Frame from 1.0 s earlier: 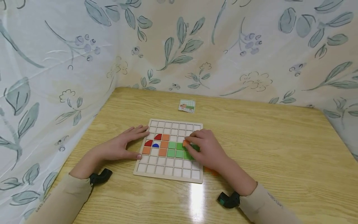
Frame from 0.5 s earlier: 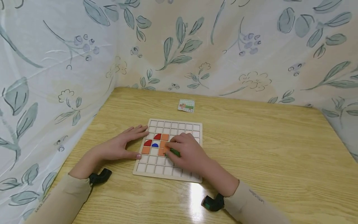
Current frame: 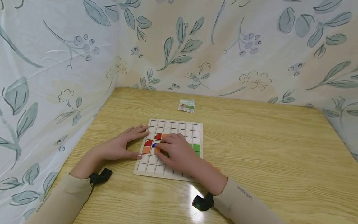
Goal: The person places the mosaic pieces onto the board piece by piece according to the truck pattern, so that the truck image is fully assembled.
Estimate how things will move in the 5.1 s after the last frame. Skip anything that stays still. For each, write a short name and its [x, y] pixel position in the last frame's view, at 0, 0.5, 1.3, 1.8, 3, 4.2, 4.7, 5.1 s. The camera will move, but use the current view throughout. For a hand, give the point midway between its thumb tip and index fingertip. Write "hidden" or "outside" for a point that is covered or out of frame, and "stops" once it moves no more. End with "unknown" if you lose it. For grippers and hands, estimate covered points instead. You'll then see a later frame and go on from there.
orange round piece: [210, 165] [210, 165] [210, 165] hidden hidden [208, 166] [201, 160] [188, 162]
right hand: [156, 153] [153, 154] [157, 154] [172, 152] [206, 163] [206, 167] [200, 162] [187, 166]

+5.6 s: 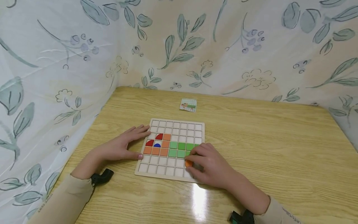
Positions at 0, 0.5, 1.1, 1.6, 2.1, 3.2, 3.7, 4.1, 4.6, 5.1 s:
orange round piece: hidden hidden hidden [218, 171] [218, 172] [201, 160] [177, 160] [162, 161] [153, 159] [153, 159]
right hand: [188, 167] [189, 164] [203, 165] [215, 173] [216, 174] [200, 163] [176, 163] [160, 162] [151, 161] [152, 162]

